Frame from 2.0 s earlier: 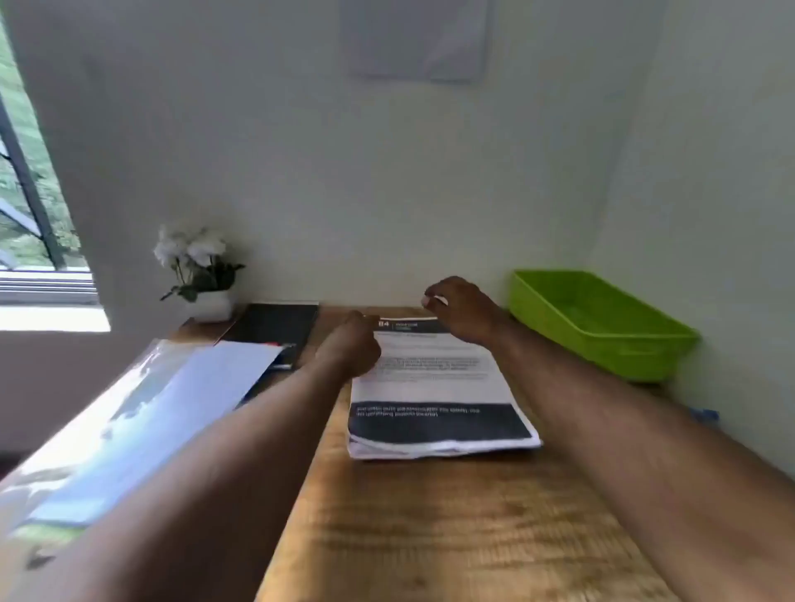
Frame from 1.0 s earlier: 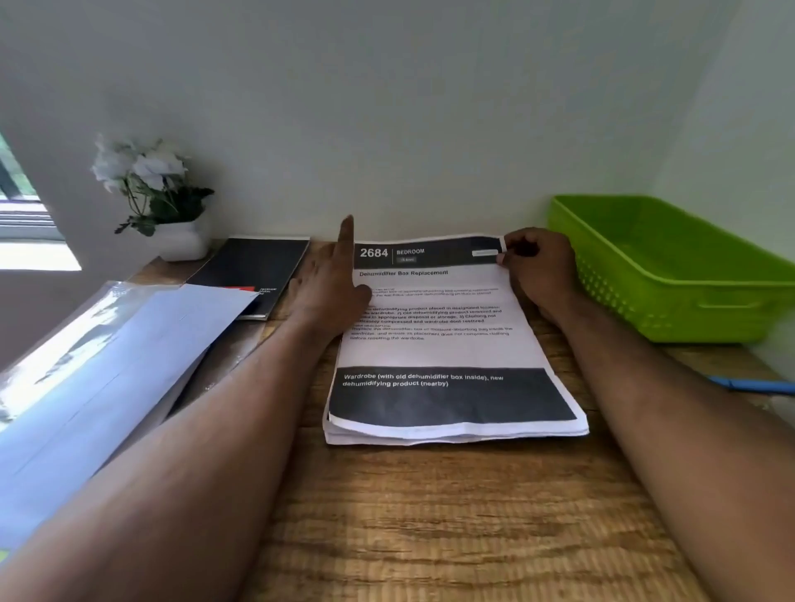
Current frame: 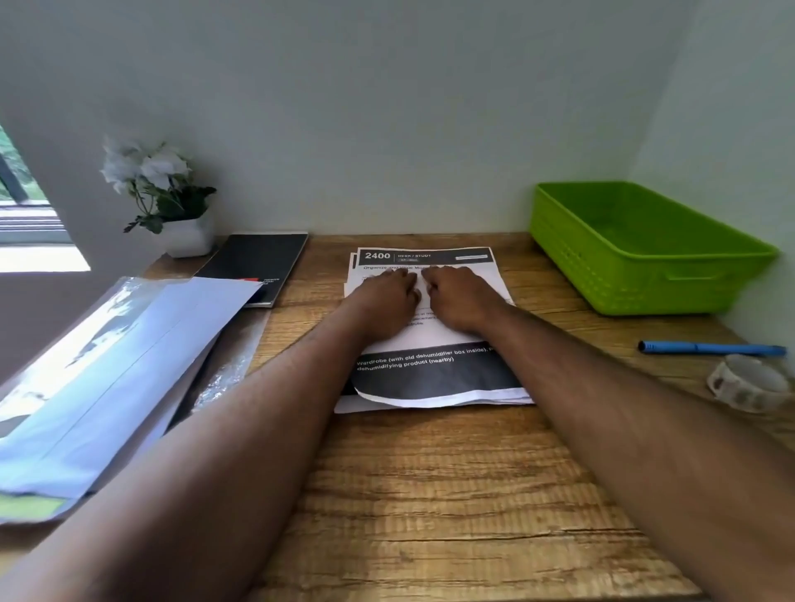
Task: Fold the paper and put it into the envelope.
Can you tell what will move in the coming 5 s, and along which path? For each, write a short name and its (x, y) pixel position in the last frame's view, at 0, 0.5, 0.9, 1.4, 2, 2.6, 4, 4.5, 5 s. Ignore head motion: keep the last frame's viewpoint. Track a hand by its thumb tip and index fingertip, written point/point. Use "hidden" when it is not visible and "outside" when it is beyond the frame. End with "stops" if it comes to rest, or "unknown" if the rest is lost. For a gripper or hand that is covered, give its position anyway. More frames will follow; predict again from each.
printed paper sheet: (435, 338) (427, 334) (439, 335) (422, 288) (429, 313) (423, 312) (398, 316) (399, 301) (393, 298)
left hand: (415, 286)/(412, 274) (356, 295)/(352, 277) (396, 295)/(391, 263) (367, 258)/(391, 243) (407, 298)/(405, 280) (399, 294)/(392, 272) (354, 303)/(358, 254) (332, 265)/(354, 250) (339, 289)/(359, 288)
right hand: (433, 288)/(423, 290) (459, 279)/(454, 265) (457, 283)/(449, 268) (452, 258)/(454, 247) (438, 293)/(439, 292) (444, 289)/(443, 273) (414, 296)/(419, 271) (430, 257)/(432, 250) (433, 283)/(428, 287)

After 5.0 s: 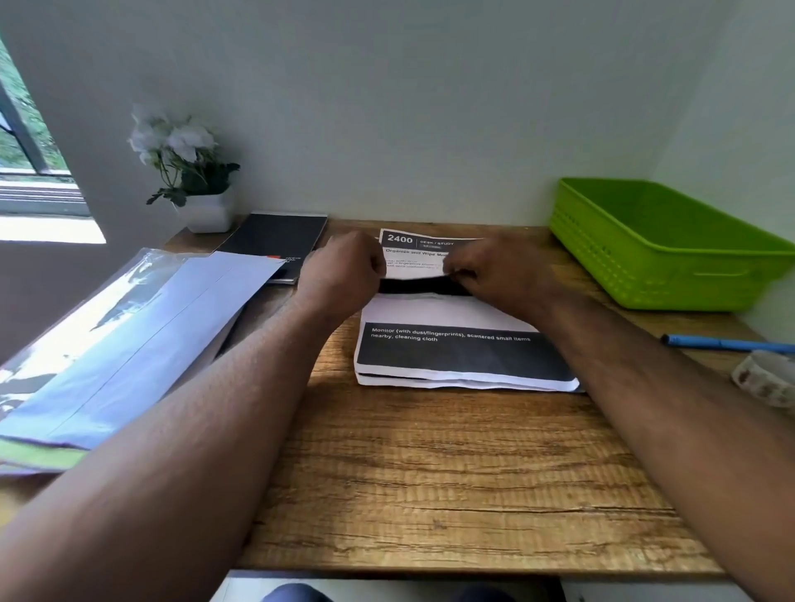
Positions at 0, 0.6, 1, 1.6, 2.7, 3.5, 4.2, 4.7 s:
printed paper sheet: (416, 281) (424, 288) (437, 284) (436, 291) (403, 282) (363, 291) stops
white envelope: (143, 341) (143, 341) (143, 341) (143, 341) (219, 311) (284, 230) (346, 246) (342, 231)
left hand: (363, 269)/(382, 270) (413, 279)/(410, 261) (409, 277)/(408, 259) (429, 283)/(427, 261) (272, 300)/(224, 244) (244, 164)/(321, 207) (310, 164)/(298, 203) (299, 170)/(325, 207)
right hand: (457, 267)/(451, 272) (429, 278)/(423, 266) (470, 272)/(463, 257) (445, 282)/(436, 264) (431, 281)/(417, 260) (398, 276)/(376, 252) (432, 253)/(417, 222) (446, 245)/(423, 217)

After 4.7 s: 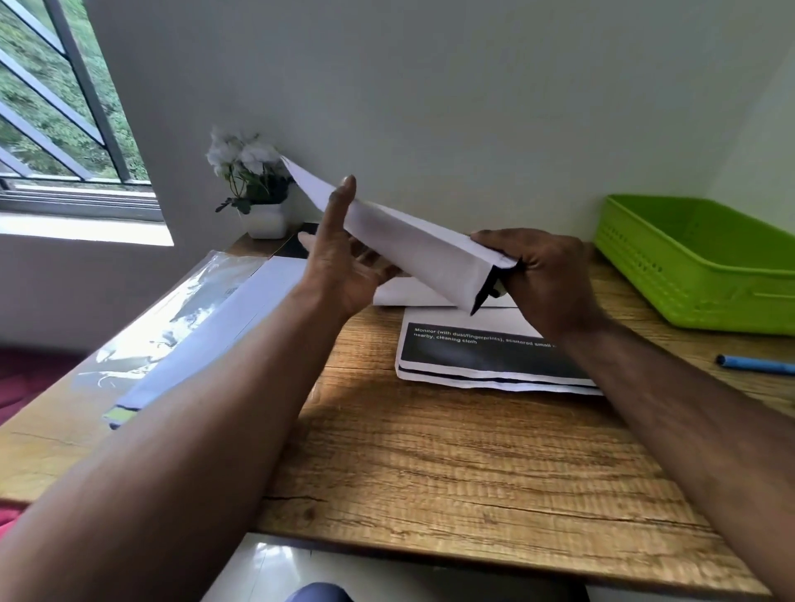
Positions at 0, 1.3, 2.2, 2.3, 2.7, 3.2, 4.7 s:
printed paper sheet: (416, 294) (469, 290) (487, 261) (485, 262) (481, 259) hidden hidden
white envelope: (404, 240) (355, 234) (287, 224) (288, 224) (290, 223) (337, 239) (447, 273)
left hand: (361, 183)/(379, 218) (316, 180)/(356, 209) (210, 194)/(280, 188) (212, 194)/(284, 187) (230, 192)/(297, 191) (278, 195)/(334, 206) (439, 307)/(447, 280)
right hand: (496, 256)/(475, 229) (477, 294)/(479, 269) (519, 261)/(510, 255) (518, 262)/(511, 257) (521, 258)/(519, 254) (478, 292)/(459, 231) (459, 338)/(449, 320)

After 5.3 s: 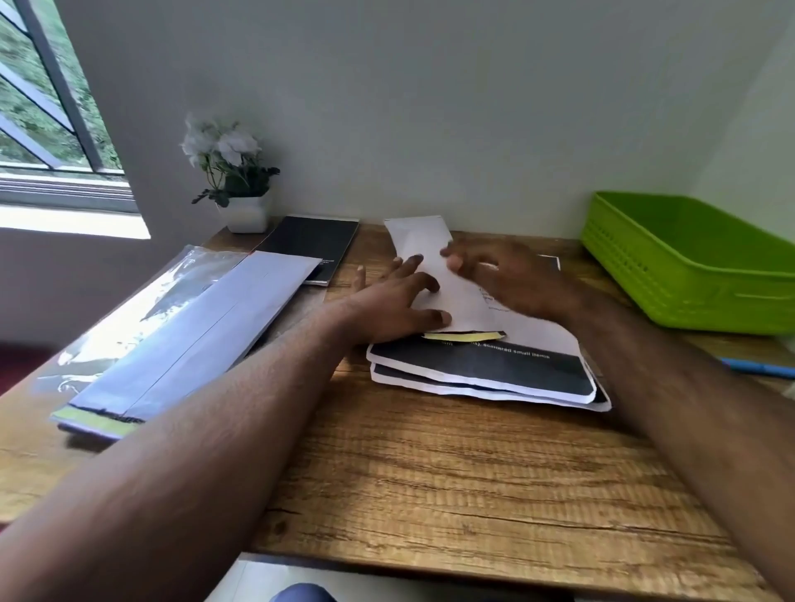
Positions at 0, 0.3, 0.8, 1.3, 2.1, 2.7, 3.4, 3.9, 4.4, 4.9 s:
white envelope: (441, 276) (442, 281) (443, 294) (440, 283) (450, 290) (459, 288) (492, 260) (488, 256) (478, 260) (462, 304)
left hand: (448, 314)/(441, 281) (453, 324)/(443, 280) (450, 322)/(446, 291) (449, 337)/(452, 318) (439, 338)/(454, 334) (465, 339)/(465, 333) (413, 281)/(408, 290) (456, 249)/(463, 247) (380, 226)/(392, 230) (386, 288)/(392, 262)
right hand: (444, 259)/(436, 248) (416, 239)/(412, 226) (405, 259)/(402, 243) (461, 329)/(447, 311) (461, 344)/(455, 342) (482, 348)/(483, 338) (514, 274)/(517, 277) (524, 254)/(518, 249) (574, 244)/(583, 214) (512, 293)/(507, 268)

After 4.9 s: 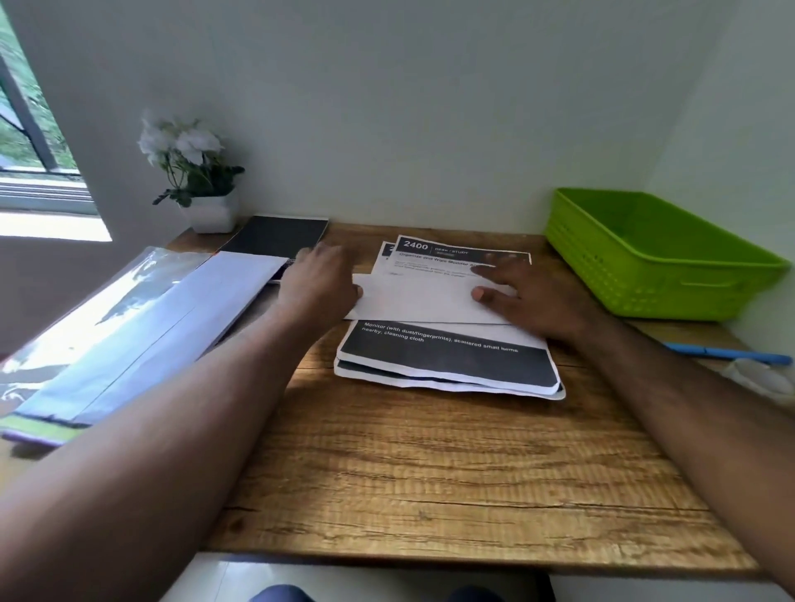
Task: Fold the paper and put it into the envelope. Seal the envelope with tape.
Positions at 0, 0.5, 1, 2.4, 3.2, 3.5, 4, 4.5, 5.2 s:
white envelope: (429, 299) (442, 302) stops
patterned tape roll: (758, 379) (758, 379) (758, 379) (426, 257) (424, 259) (425, 266) (431, 276) (435, 282) (430, 276)
left hand: (353, 285)/(359, 259) (419, 296)/(421, 272) (508, 307)/(529, 273) (431, 281)/(424, 269) (422, 282)/(430, 262) (418, 288)/(432, 271) (415, 293)/(431, 276) (425, 297)/(433, 283) (419, 283)/(432, 274)
right hand: (477, 287)/(472, 263) (468, 303)/(460, 276) (715, 378)/(694, 332) (442, 257)/(445, 239) (433, 265)/(433, 238) (429, 274)/(442, 256) (439, 271)/(436, 252) (446, 260)/(442, 260) (448, 259)/(443, 256)

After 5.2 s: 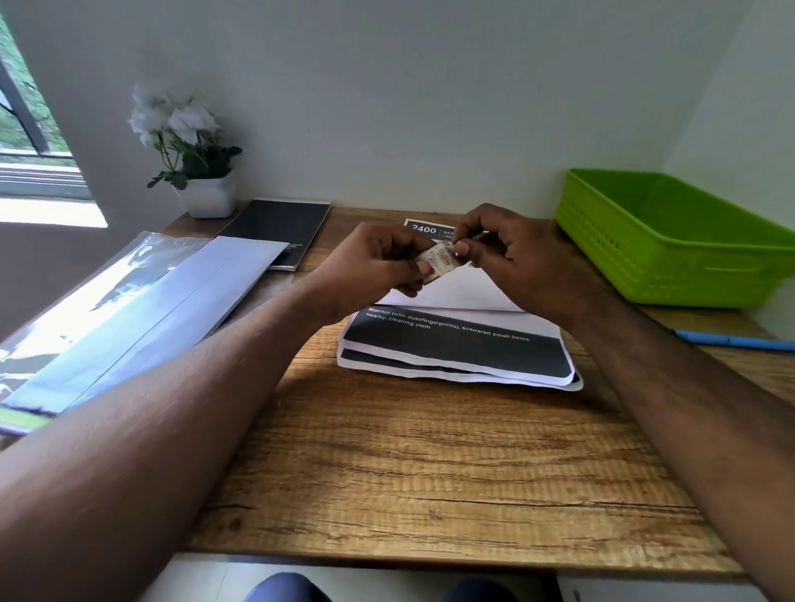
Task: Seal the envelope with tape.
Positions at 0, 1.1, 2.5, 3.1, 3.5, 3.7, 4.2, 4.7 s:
patterned tape roll: (437, 261) (432, 264) (339, 251) stops
small piece of tape: hidden hidden (461, 264) (472, 250) (546, 229) (552, 254) (540, 284) (542, 287)
left hand: (426, 269)/(440, 258) (425, 271)/(435, 261) (433, 248)/(426, 224) (469, 267)/(450, 229) (498, 297)/(509, 265) (529, 298)/(526, 291) (523, 312)/(534, 272) (517, 310)/(539, 279)
right hand: (457, 242)/(451, 239) (455, 254)/(450, 247) (469, 269)/(473, 248) (474, 239)/(479, 221) (554, 220)/(549, 204) (554, 248)/(550, 223) (542, 278)/(549, 247) (538, 282)/(544, 252)

